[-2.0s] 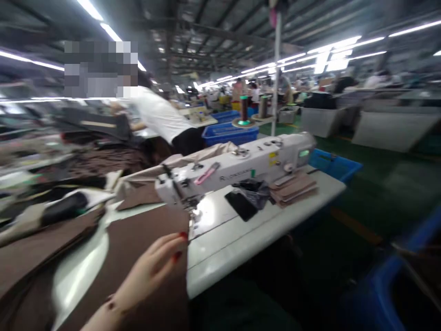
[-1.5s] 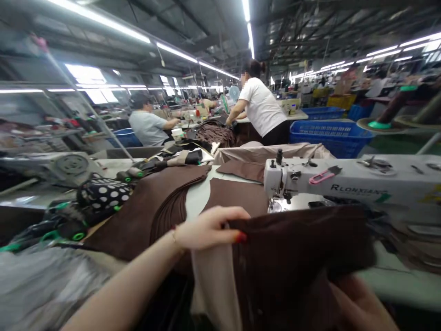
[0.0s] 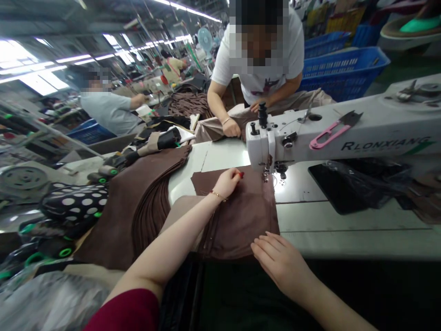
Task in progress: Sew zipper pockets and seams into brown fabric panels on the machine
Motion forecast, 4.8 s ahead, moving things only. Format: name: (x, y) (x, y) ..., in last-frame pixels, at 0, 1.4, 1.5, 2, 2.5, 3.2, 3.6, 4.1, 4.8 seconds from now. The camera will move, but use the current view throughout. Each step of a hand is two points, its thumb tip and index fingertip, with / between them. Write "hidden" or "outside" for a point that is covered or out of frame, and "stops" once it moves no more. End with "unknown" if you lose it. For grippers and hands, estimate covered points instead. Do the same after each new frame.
brown zipper pocket piece with beige lining: (238, 221) (237, 229) (238, 230) (238, 230) (237, 233) (234, 234) (235, 224) (234, 217) (234, 214)
brown fabric panel: (210, 181) (210, 181) (210, 181) (210, 181) (210, 181) (223, 180) (224, 176) (223, 170) (223, 169)
left hand: (238, 171)/(238, 176) (260, 197)/(251, 197) (261, 198)/(251, 198) (261, 198)/(251, 197) (264, 199)/(267, 198) (257, 211)/(270, 207) (255, 202)/(268, 197) (255, 193)/(267, 190) (254, 192)/(266, 189)
right hand: (262, 259)/(250, 248) (275, 266)/(259, 251) (274, 268)/(260, 252) (273, 270)/(259, 253) (273, 267)/(259, 253) (275, 203)/(265, 196) (279, 188)/(275, 182) (278, 189)/(271, 179) (279, 190)/(272, 178)

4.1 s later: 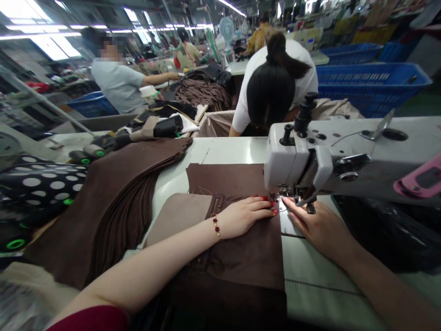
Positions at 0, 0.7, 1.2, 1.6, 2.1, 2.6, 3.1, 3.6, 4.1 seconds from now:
brown zipper pocket piece with beige lining: (231, 244) (230, 239) (230, 237) (224, 221) (226, 234) (227, 230) (223, 223) (223, 208) (226, 192)
brown fabric panel: (226, 178) (226, 177) (226, 174) (226, 180) (229, 187) (229, 186) (227, 181) (229, 170) (232, 159)
left hand: (262, 216)/(278, 214) (261, 214)/(276, 212) (259, 213)/(275, 212) (261, 274)/(273, 247) (257, 297)/(275, 284) (259, 272)/(275, 266) (258, 253)/(275, 243) (259, 233)/(274, 224) (260, 212)/(273, 204)
right hand: (292, 216)/(284, 199) (293, 217)/(285, 199) (293, 218)/(285, 201) (310, 268)/(294, 247) outside/(279, 305) (303, 330)/(276, 305) (299, 325)/(276, 292) (292, 288)/(274, 263) (286, 254)/(272, 236)

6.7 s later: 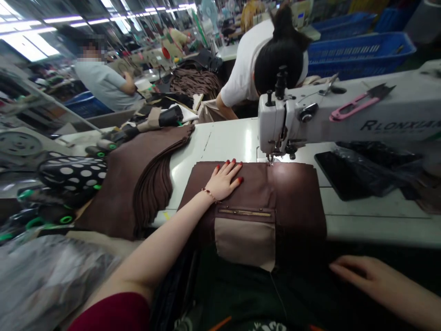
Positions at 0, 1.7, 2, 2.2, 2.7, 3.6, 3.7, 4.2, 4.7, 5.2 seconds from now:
brown zipper pocket piece with beige lining: (247, 211) hidden hidden (262, 204) (255, 211) (256, 208) stops
brown fabric panel: (200, 182) (210, 181) stops
small beige fabric strip: hidden (343, 227) (267, 217) (269, 223) hidden hidden hidden hidden hidden hidden
right hand: (335, 266)/(330, 261) (334, 247)/(328, 231) (237, 241)/(237, 218) (240, 240)/(236, 221) (247, 242)/(242, 226) (242, 240)/(237, 221) (243, 241)/(238, 221) (243, 242)/(238, 224) (243, 242)/(238, 225) (242, 241)/(238, 222)

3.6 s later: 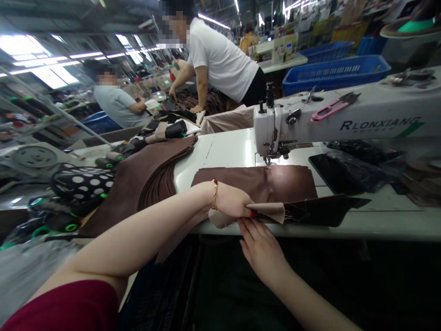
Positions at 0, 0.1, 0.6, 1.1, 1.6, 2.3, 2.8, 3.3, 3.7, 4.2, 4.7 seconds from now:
brown zipper pocket piece with beige lining: (255, 204) (255, 204) (256, 206) (257, 208) (257, 206) (258, 207) (256, 204) (248, 212) (249, 213) (247, 214) (246, 215)
brown fabric panel: (214, 176) (214, 176) (214, 176) (214, 176) (214, 176) (214, 176) (214, 176) (206, 197) (199, 199) (192, 199) (185, 237)
left hand: (255, 216)/(256, 223) (255, 217)/(255, 224) (252, 219)/(259, 224) (252, 220)/(252, 226) (255, 216)/(256, 222) (254, 218)/(255, 224) (257, 214)/(256, 221) (254, 288)/(261, 230) (242, 227)/(247, 210) (229, 211)/(228, 193) (273, 264)/(277, 251)
right hand: (244, 240)/(238, 220) (244, 240)/(238, 221) (244, 242)/(239, 224) (244, 242)/(239, 225) (244, 241)/(239, 221) (243, 242)/(237, 224) (243, 240)/(236, 222) (286, 308)/(275, 314) (289, 228)/(271, 215) (290, 226)/(271, 216) (275, 222)/(270, 218)

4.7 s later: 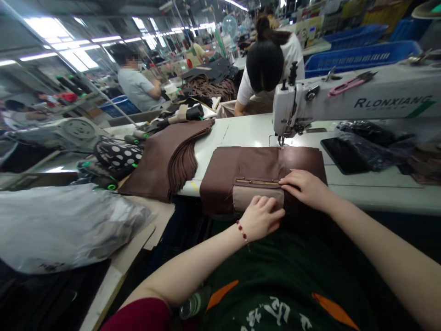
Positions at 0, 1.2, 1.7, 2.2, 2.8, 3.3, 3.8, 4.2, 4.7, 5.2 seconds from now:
brown zipper pocket piece with beige lining: (258, 182) (258, 175) (260, 173) (258, 172) (259, 171) (259, 173) (257, 179) (257, 177) (254, 183) (255, 182)
brown fabric panel: (218, 177) (225, 169) (231, 158) (233, 155) (230, 159) (229, 161) (230, 161) (225, 162) (219, 171) (218, 169)
left hand: (279, 219)/(283, 212) (262, 191)/(274, 181) (270, 189)/(274, 182) (270, 188)/(276, 180) (270, 187)/(276, 181) (270, 192)/(279, 184) (275, 203)/(279, 189) (269, 199)/(273, 187) (239, 173)/(245, 152) (236, 176)/(245, 149)
right hand: (284, 187)/(279, 185) (285, 183)/(280, 184) (285, 194)/(286, 180) (275, 205)/(271, 201) unknown

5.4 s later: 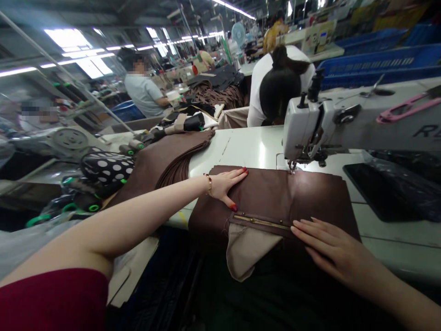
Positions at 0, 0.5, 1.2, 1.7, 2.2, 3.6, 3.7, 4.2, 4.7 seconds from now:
brown fabric panel: (212, 208) (213, 205) (219, 203) (228, 182) (229, 182) (224, 191) (223, 191) (219, 190) (223, 182)
left hand: (234, 211)/(247, 173) (233, 209)/(246, 172) (259, 191)/(267, 181) (284, 205)/(293, 206) (288, 205)/(296, 206) (274, 219)/(292, 219) (273, 219)/(291, 219) (275, 218)/(291, 219) (275, 211)/(291, 210)
right hand: (313, 248)/(294, 231) (313, 249)/(295, 231) (311, 248)/(294, 231) (312, 249)/(294, 230) (312, 249)/(294, 230) (312, 249)/(294, 232) (313, 249)/(295, 233) (315, 250)/(294, 234) (316, 237)/(293, 221)

